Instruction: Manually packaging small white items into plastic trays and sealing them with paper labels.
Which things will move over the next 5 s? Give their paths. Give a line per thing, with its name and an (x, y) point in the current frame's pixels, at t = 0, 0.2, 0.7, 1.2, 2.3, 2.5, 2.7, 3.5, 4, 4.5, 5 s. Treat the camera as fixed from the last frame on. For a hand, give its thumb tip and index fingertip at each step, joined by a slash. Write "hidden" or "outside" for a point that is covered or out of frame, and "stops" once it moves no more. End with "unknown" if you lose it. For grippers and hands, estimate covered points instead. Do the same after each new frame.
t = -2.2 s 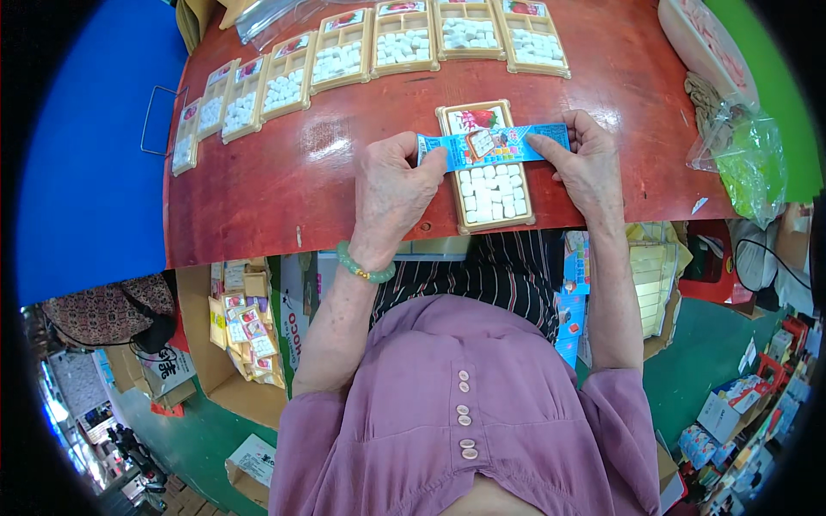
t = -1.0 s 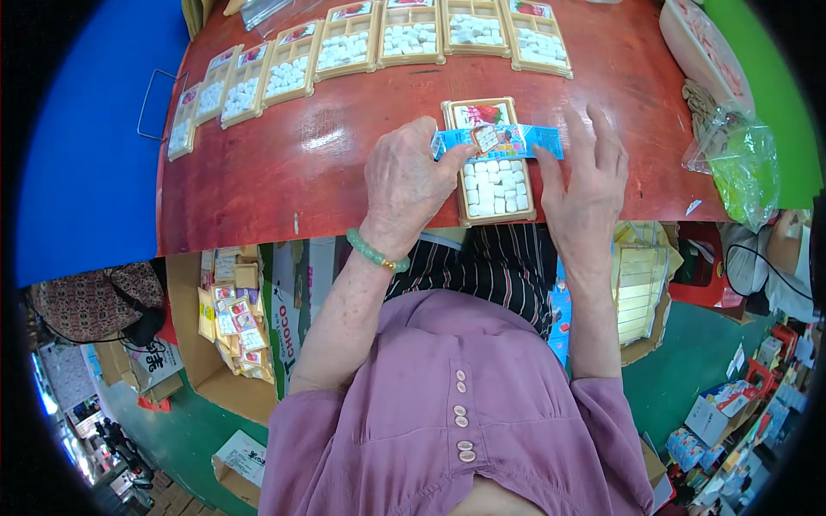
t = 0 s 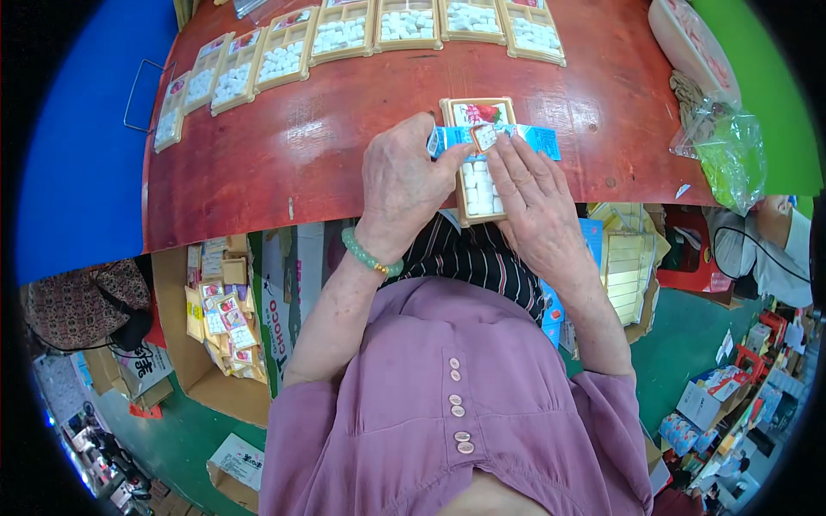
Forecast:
beige plastic tray of white candies: (484, 160) (477, 182) (444, 210) (432, 218) (468, 279) (478, 328) (483, 368) (473, 373) (503, 288) (464, 272) (192, 311)
blue printed label strip: (490, 139) (484, 160) (448, 186) (436, 212) (445, 303) (447, 336) (455, 348) (447, 357) (460, 299) (276, 311) (193, 311)
yellow label backing sheet: (428, 218) (428, 218) (428, 218) (428, 218) (428, 218) (428, 218) (428, 218) (428, 218) (428, 218) (440, 217) (449, 217)
left hand: (468, 151)/(430, 157) (454, 177)/(418, 184) (421, 209)/(406, 206) (404, 237)/(392, 232) (413, 302)/(413, 293) (414, 349)/(422, 324) (425, 360)/(423, 321) (449, 335)/(443, 319) (443, 325)/(438, 290) (411, 291)/(410, 276) (197, 332)/(193, 338)
right hand: (507, 213)/(494, 155) (508, 218)/(491, 180) (474, 249)/(453, 219) (472, 226)/(475, 191) (476, 291)/(466, 258) (473, 332)/(462, 316) (469, 360)/(454, 348) (452, 379)/(443, 357) (454, 311)/(453, 270) (425, 301)/(428, 278) (525, 43)/(535, 7)

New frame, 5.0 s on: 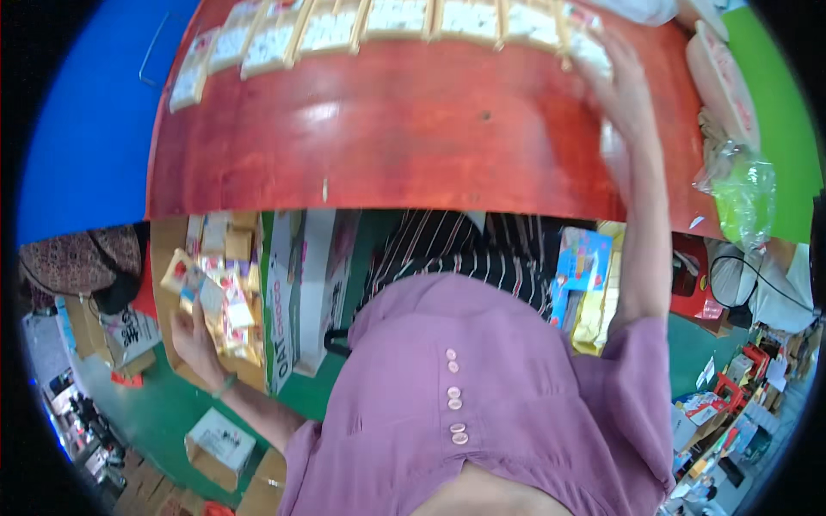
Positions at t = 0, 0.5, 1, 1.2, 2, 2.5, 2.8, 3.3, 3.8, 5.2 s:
beige plastic tray of white candies: (191, 284) (215, 279) stops
blue printed label strip: (192, 284) (215, 273) stops
beige plastic tray of white candies: (587, 43) (585, 65) (578, 109) (583, 158) stops
yellow label backing sheet: (466, 217) (471, 217) (400, 219) (393, 231) (402, 239) (393, 237) (401, 234) stops
blue printed label strip: hidden hidden (452, 221) (444, 216) (432, 229) (439, 234) (450, 232) (464, 233) stops
left hand: (196, 307)/(190, 312) (387, 185)/(400, 185) (391, 216)/(386, 203) (380, 246)/(374, 228) (388, 250)/(397, 226) (393, 245)/(397, 231) (416, 243)/(420, 228) (434, 242)/(437, 231) (439, 246)/(437, 230) (441, 244)/(430, 223)
right hand: (577, 61)/(591, 28) (568, 84)/(583, 59) (558, 140)/(575, 105) (561, 187)/(575, 157) (440, 265)/(445, 219) (451, 256)/(451, 240) (448, 262)/(446, 255) (457, 265)/(454, 255) stops

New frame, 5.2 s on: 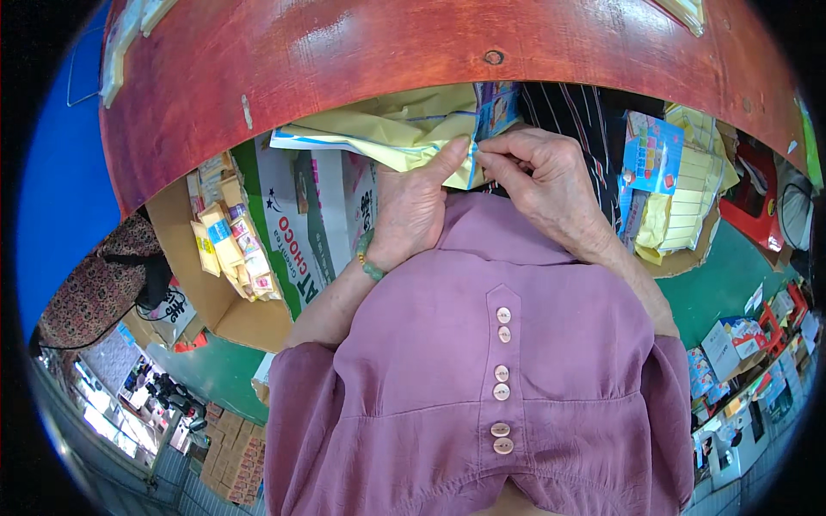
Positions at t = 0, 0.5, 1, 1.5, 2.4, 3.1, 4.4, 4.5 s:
yellow label backing sheet: (407, 129) (405, 131) (400, 132) (395, 141) (396, 138) (395, 135) (403, 135) (407, 131)
blue printed label strip: (492, 121) (494, 120) (492, 120) (479, 121) (474, 121) (482, 124) (481, 118) (487, 113)
left hand: (462, 140)/(442, 111) (463, 141)/(443, 112) (460, 143)/(445, 119) (428, 154)/(440, 134) (427, 158)/(428, 126) (441, 158)/(440, 132) (412, 144)/(407, 123) (406, 142)/(395, 119)
right hand: (491, 159)/(483, 151) (496, 159)/(485, 153) (493, 157)/(486, 146) (471, 180)/(466, 155) (463, 174)/(458, 159) (476, 169)/(466, 160) (504, 138)/(497, 136) (516, 134)/(508, 130)

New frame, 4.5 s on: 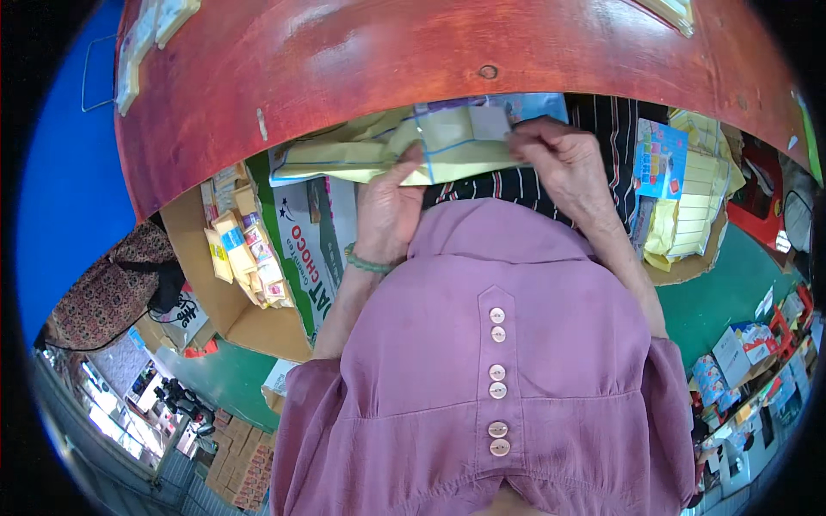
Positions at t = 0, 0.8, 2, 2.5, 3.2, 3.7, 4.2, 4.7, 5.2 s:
yellow label backing sheet: (413, 142) (525, 104) (509, 93) (467, 112) stops
blue printed label strip: (490, 123) hidden (726, 187) (692, 196) (508, 249) (478, 262) (468, 354) (513, 236) (645, 36)
left hand: (413, 152)/(403, 130) (475, 69)/(460, 60) (484, 67)/(457, 55) (408, 171)/(408, 174) (507, 324)/(529, 297) (462, 313)/(455, 312) (398, 368)/(391, 368) (356, 281)/(363, 275) (505, 14)/(486, 26)
right hand: (519, 142)/(512, 139) (578, 91)/(573, 84) (740, 244)/(739, 229) (741, 253)/(739, 247) (624, 270)/(640, 287) (482, 322)/(520, 343) (619, 212)/(597, 164) (604, 199)/(601, 182) (724, 70)/(721, 59)

